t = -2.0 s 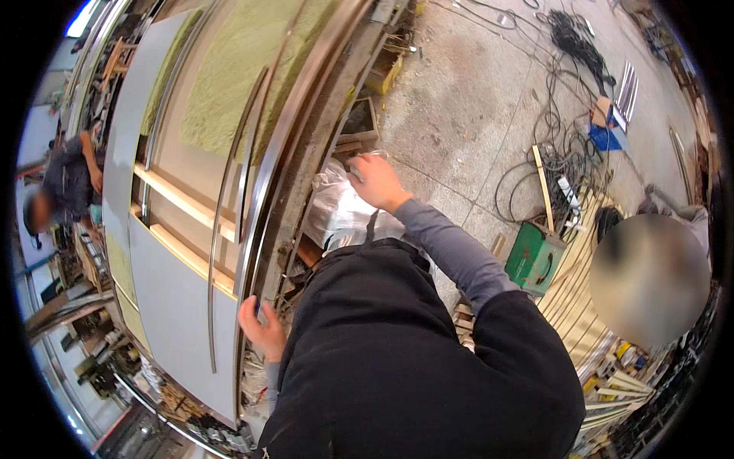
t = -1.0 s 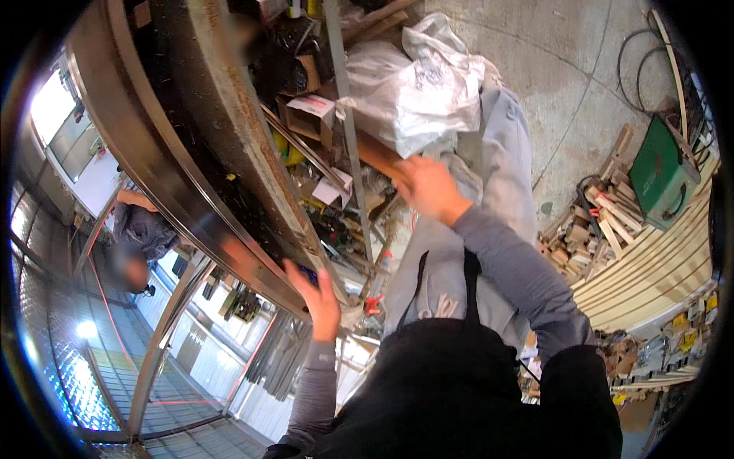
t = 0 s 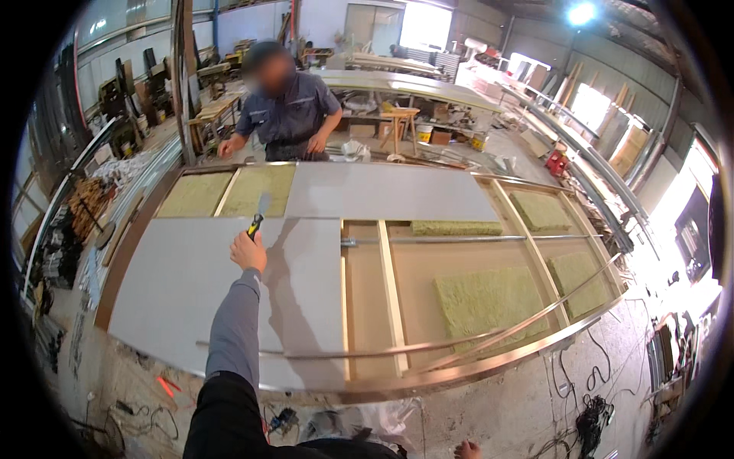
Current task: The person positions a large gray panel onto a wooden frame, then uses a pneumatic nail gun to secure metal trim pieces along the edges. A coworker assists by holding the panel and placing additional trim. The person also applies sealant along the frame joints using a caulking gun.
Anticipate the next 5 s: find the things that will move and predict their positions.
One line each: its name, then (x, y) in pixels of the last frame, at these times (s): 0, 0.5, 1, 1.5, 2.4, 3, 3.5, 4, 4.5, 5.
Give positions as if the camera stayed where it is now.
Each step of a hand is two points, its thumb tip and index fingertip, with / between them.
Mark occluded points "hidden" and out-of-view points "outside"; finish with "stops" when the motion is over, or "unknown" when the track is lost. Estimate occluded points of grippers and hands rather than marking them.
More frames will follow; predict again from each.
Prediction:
putty knife with yellow-black handle: (258, 218) (254, 212) (273, 150) stops
long copper-colored metal trim strip: (338, 355) (338, 355) (338, 355) (346, 351) (349, 340) stops
left hand: (256, 235)/(245, 236) (252, 224)/(241, 226) (263, 283)/(254, 264) (306, 354)/(296, 345) (323, 338)/(315, 330) stops
right hand: (459, 444)/(456, 447) outside (444, 406)/(455, 402) (400, 351)/(409, 339) (406, 347)/(415, 336) stops

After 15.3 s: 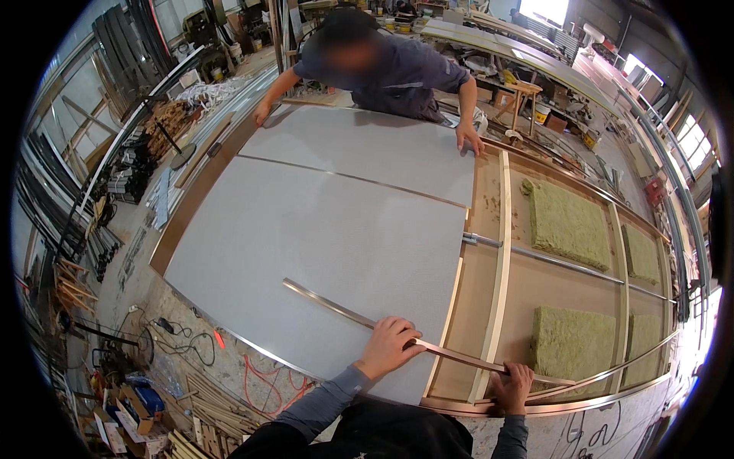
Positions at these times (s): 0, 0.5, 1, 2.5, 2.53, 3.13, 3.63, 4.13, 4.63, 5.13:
long copper-colored metal trim strip: (443, 351) (442, 351) (441, 351) (472, 348) (471, 349) (455, 370) (500, 297) (498, 314) (480, 297) (469, 284)
left hand: (423, 349)/(418, 336) (423, 348)/(418, 336) (423, 349)/(418, 337) (315, 292)/(316, 280) (312, 287)/(312, 275) (396, 343)/(394, 323) (448, 342)/(448, 321) (435, 384)/(441, 370) (430, 397)/(434, 386) (409, 380)/(414, 370)
right hand: (493, 376)/(507, 367) (493, 376)/(506, 367) (495, 376)/(506, 367) (533, 374)/(552, 368) (533, 375)/(552, 370) (513, 409)/(532, 405) (499, 420)/(499, 420) (489, 393)/(487, 393) (471, 308)/(471, 310) (460, 294)/(464, 294)

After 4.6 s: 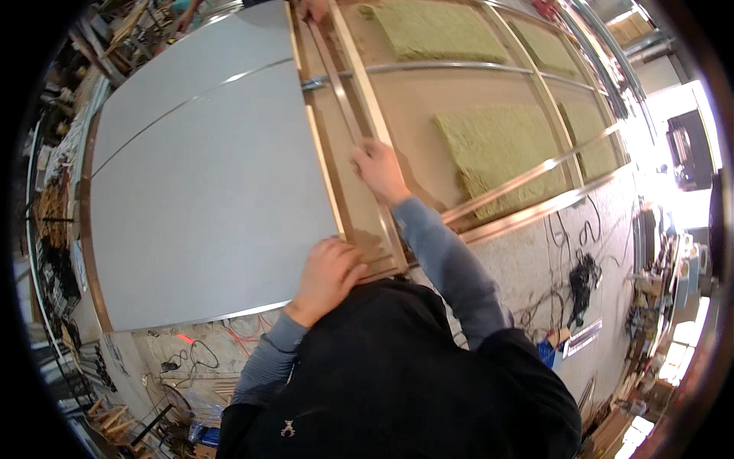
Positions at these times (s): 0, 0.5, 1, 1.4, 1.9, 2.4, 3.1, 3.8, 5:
long copper-colored metal trim strip: (357, 135) (336, 130) (358, 123) (433, 82) hidden (546, 155) (416, 107) (373, 108) (309, 124)
left hand: (361, 269)/(357, 255) (329, 262)/(327, 250) (340, 260)/(335, 243) (389, 93)/(403, 42) unknown
right hand: (353, 152)/(356, 155) (331, 144)/(339, 143) (362, 141)/(357, 149) (472, 146)/(433, 151) (574, 258)/(579, 226) (508, 183)/(488, 185) (409, 105)/(399, 119) (366, 118)/(361, 137) (314, 135)/(319, 140)

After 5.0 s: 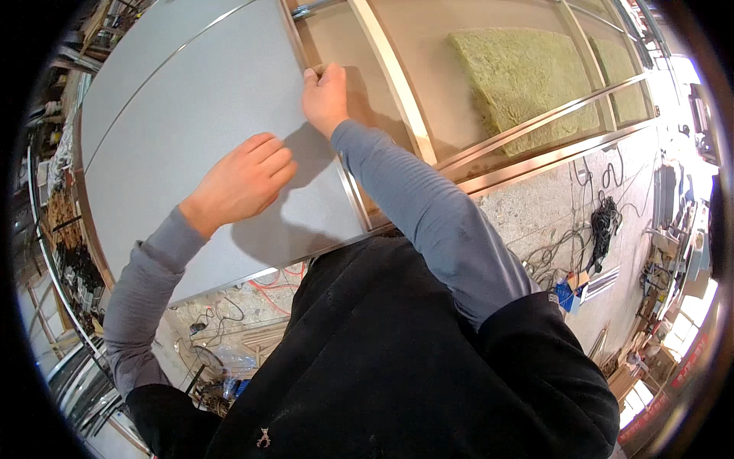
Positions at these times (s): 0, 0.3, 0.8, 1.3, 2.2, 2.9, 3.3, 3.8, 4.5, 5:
long copper-colored metal trim strip: (303, 60) (299, 57) (291, 38) (294, 38) (296, 10) (297, 15) (294, 17) (289, 20) (303, 9) (305, 12)
left hand: (273, 189)/(292, 167) (328, 170)/(341, 154) (322, 108)/(322, 99) (325, 102)/(315, 92) (342, 59)/(331, 57) (345, 60)/(339, 54) (330, 58)/(322, 57) (332, 64)/(325, 62) (359, 54)/(351, 49) (358, 55)/(351, 51)
right hand: (310, 71)/(317, 75) (344, 116)/(342, 117) (359, 199)/(361, 188) (344, 187)/(349, 172) (341, 130)/(346, 118) (345, 132)/(351, 122) (344, 135)/(346, 122) (351, 137)/(351, 127) (354, 126)/(362, 118) (352, 131)/(359, 122)

